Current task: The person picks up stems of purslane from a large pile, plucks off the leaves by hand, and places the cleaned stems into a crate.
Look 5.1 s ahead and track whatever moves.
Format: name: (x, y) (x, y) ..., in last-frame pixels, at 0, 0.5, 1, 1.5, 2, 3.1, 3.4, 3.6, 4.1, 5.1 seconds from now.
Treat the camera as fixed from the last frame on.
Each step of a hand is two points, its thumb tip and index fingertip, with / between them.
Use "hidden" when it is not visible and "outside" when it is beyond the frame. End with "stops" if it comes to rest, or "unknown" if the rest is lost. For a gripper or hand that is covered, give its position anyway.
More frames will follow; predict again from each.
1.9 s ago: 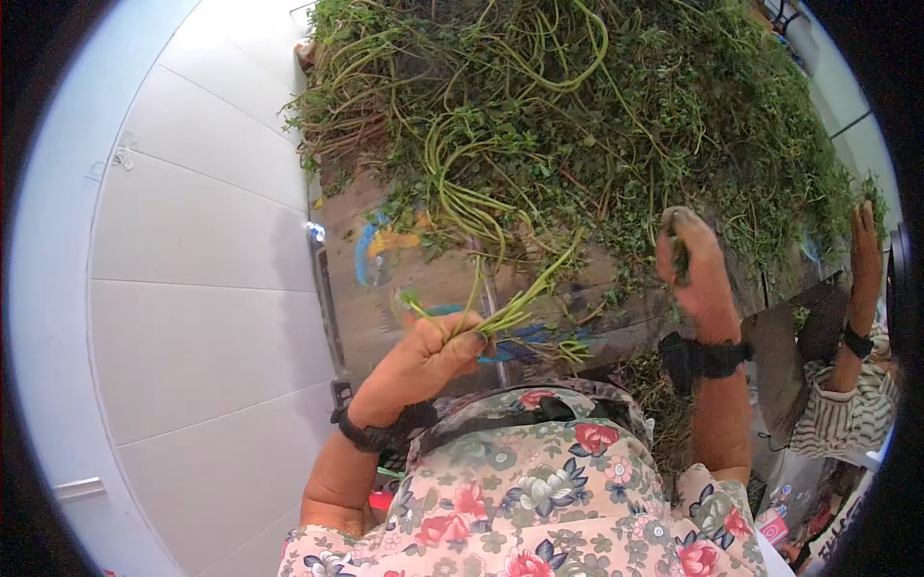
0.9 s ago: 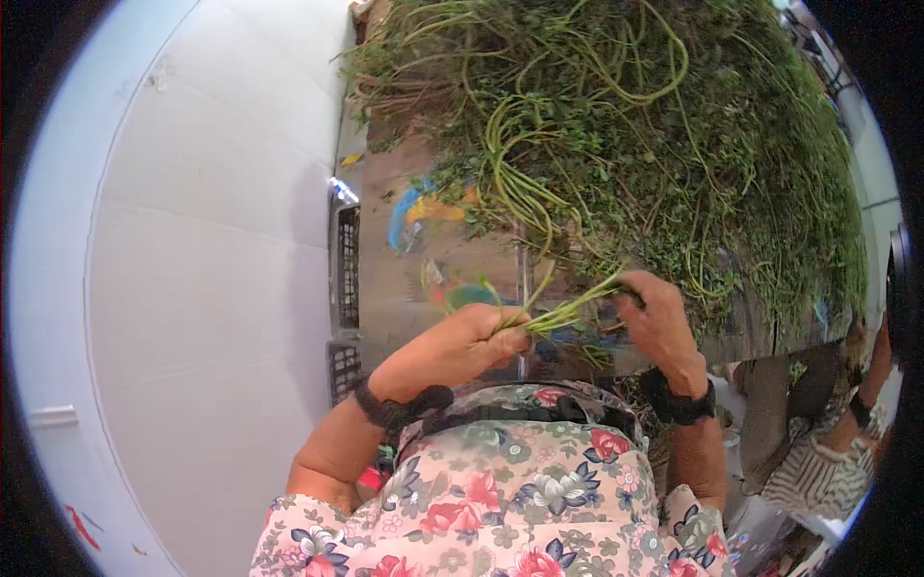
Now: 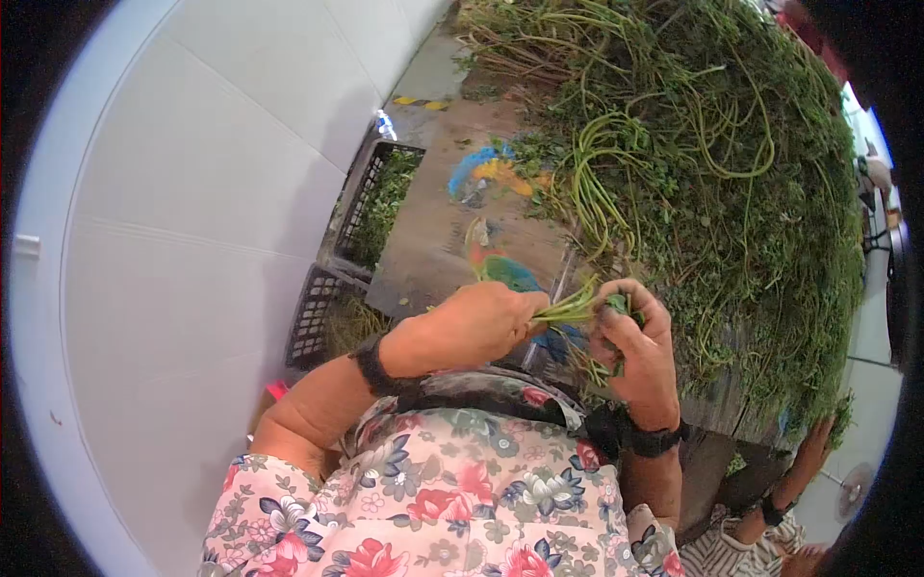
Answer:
bunch of bare purslane stems: (556, 310) (431, 306) (265, 357) (273, 350) (303, 331) hidden hidden hidden hidden hidden
handful of purslane leaves: (618, 306) (638, 263) (407, 187) hidden hidden hidden hidden hidden hidden hidden
long branching purslane sprig: hidden hidden hidden hidden hidden (731, 303) (730, 305) (730, 310) (725, 302) (678, 273)
left hand: (530, 328)/(526, 319) (426, 341)/(421, 331) (266, 349)/(278, 357) (277, 349)/(284, 357) (292, 326)/(282, 324) (464, 256)/(467, 254) stops
right hand: (600, 311)/(594, 299) (632, 232)/(623, 217) (384, 156)/(381, 152) (376, 155)/(375, 160) (557, 227)/(550, 219) (697, 339)/(718, 319) (706, 351)/(725, 337) (721, 349)/(728, 347) (691, 337)/(690, 329) (726, 276)/(736, 263)

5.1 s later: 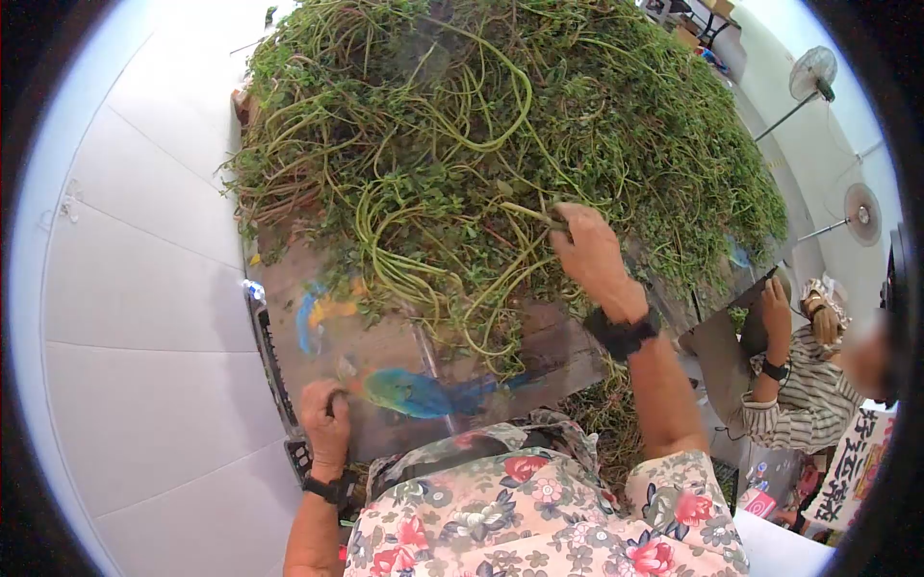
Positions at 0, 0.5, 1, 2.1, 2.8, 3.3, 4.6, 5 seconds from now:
long branching purslane sprig: (508, 274) (531, 261) (520, 288) (434, 299) (422, 303) (429, 311) (414, 289) (401, 287)
left hand: (339, 396)/(340, 393) (338, 397)/(339, 391) (339, 399)/(339, 393) (416, 329)/(431, 326) (378, 314)/(401, 316) (419, 330)/(426, 322) (389, 287)/(392, 302) (400, 302)/(408, 292)
right hand: (555, 235)/(557, 214) (602, 227)/(606, 219) (665, 254)/(647, 246) (443, 370)/(429, 338) (502, 354)/(494, 331) (474, 360)/(465, 338) (485, 311)/(482, 289) (480, 293)/(476, 266)

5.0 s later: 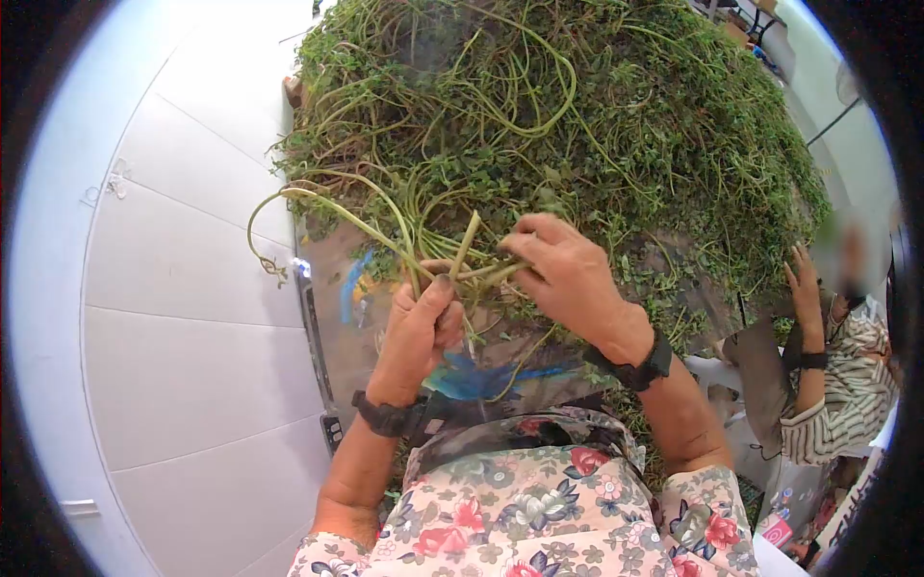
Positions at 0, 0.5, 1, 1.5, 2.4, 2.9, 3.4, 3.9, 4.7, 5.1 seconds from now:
long branching purslane sprig: (440, 260) (457, 214) (515, 213) (491, 269) (491, 247) (492, 262) (630, 240) (796, 357) (403, 341) (395, 343)
thick brownish stem piece: hidden hidden hidden hidden (443, 297) (454, 314) (396, 236) (501, 279) (621, 289) (640, 287)
left hand: (440, 276)/(448, 266) (447, 278)/(447, 263) (493, 295)/(490, 258) (445, 273)/(447, 251) (444, 237)/(453, 238) (456, 244)/(463, 250) (407, 238)/(431, 243) (516, 275)/(522, 267) (392, 311)/(420, 302) (377, 300)/(394, 300)
right hand: (521, 271)/(518, 243) (509, 312)/(506, 294) (486, 310)/(469, 288) (506, 292)/(501, 284) (501, 267)/(507, 229) (505, 279)/(510, 263) (633, 204)/(636, 206) (881, 346)/(873, 340) (523, 347)/(531, 289) (594, 336)/(598, 303)

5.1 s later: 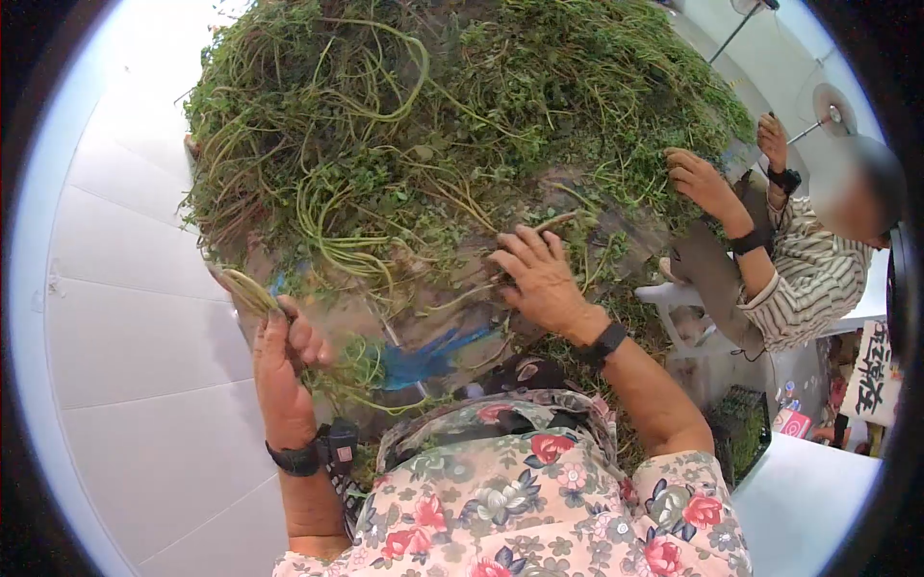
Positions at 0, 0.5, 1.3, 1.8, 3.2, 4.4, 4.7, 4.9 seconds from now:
long branching purslane sprig: (300, 346) (336, 335) (246, 347) (333, 370) (317, 371) (311, 367) (292, 361) (354, 337)
purslane plant with curved green stems: (326, 239) (326, 239) (326, 239) (326, 239) (350, 222) (335, 224) (353, 305) (359, 288)
thick brownish stem piece: (541, 228) (644, 286) hidden hidden hidden hidden hidden hidden
left hand: (272, 310)/(288, 306) (316, 295)/(325, 302) (227, 299)/(236, 294) (361, 350)/(351, 341) (350, 345)/(345, 351) (339, 350)/(335, 355) (329, 350)/(321, 343) (395, 337)/(395, 315)
right hand: (508, 289)/(499, 256) (642, 292)/(651, 271) (627, 241)/(625, 224) (468, 211)/(477, 200) (399, 242)/(404, 232) (401, 286)/(395, 260) (427, 323)/(423, 314) (425, 331)/(420, 327)

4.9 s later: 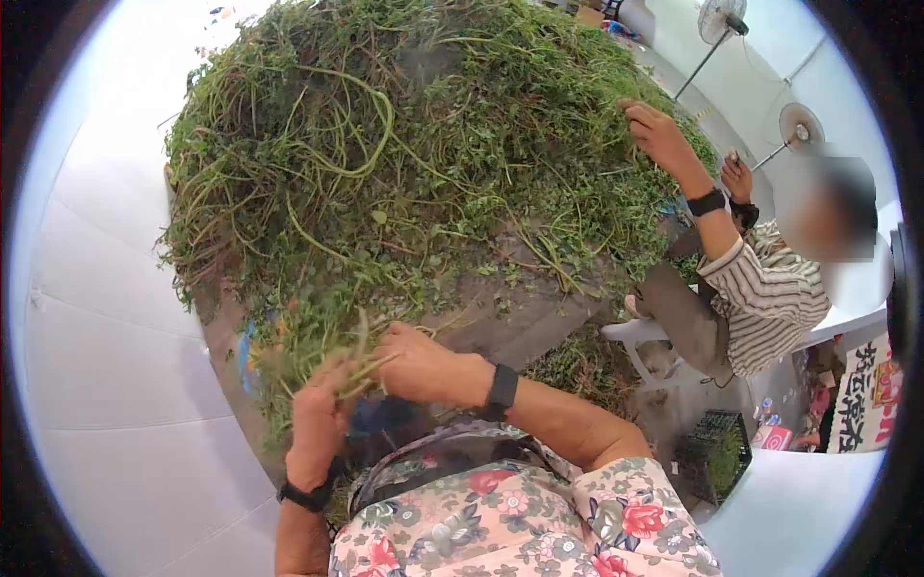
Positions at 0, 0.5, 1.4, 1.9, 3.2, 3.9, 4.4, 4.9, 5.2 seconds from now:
long branching purslane sprig: (321, 387) (315, 375) (292, 372) (285, 417) (283, 410) (285, 417) (294, 441) (298, 439) (307, 432)
left hand: (359, 387)/(358, 367) (346, 361)/(341, 340) (325, 370)/(325, 353) (319, 416)/(319, 397) (306, 425)/(305, 417) (317, 427)/(314, 414) (335, 444)/(322, 427) (344, 443)/(330, 432) (339, 429)/(328, 421)
right hand: (386, 381)/(382, 377) (402, 328)/(387, 305) (494, 436)/(493, 420) (493, 456)/(492, 452) (481, 424)/(471, 410) (603, 333)/(593, 310) (662, 263)/(652, 244) (617, 200)/(588, 191) (640, 213)/(629, 196)

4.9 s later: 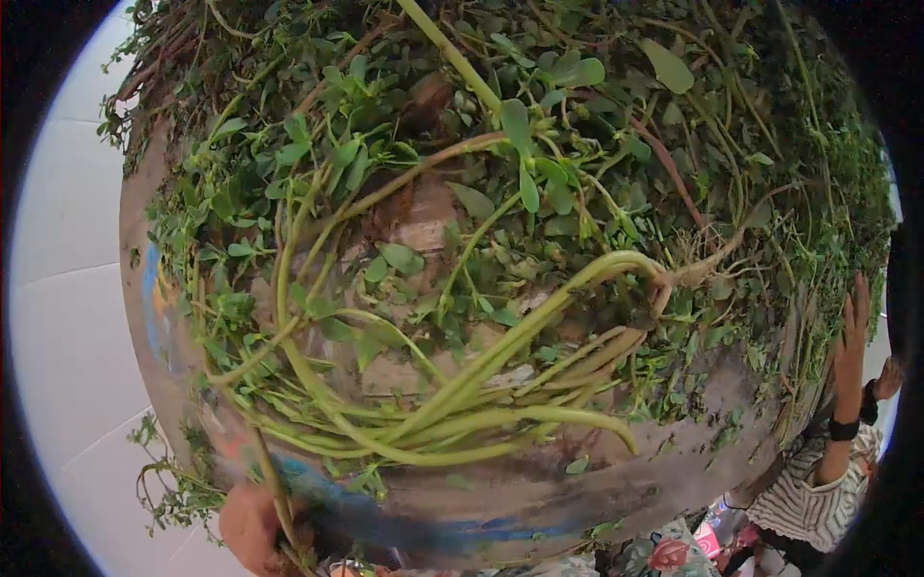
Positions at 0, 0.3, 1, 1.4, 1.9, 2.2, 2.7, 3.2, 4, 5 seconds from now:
long branching purslane sprig: (231, 498) (246, 518) (260, 547) outside outside (651, 530) outside (638, 510) (617, 525) (612, 502)
left hand: (317, 523)/(294, 497) (313, 528)/(293, 495) (306, 533)/(295, 538) outside (482, 574)/(484, 568) outside/(421, 574) outside outside/(545, 571) (564, 433)/(566, 415) (595, 443)/(600, 423)
right hand: (848, 323)/(844, 292) (838, 341)/(844, 315) outside outside outside (815, 520)/(794, 546) (790, 487)/(768, 515) (793, 470)/(763, 499) (780, 491)/(744, 506) (774, 502)/(746, 511)

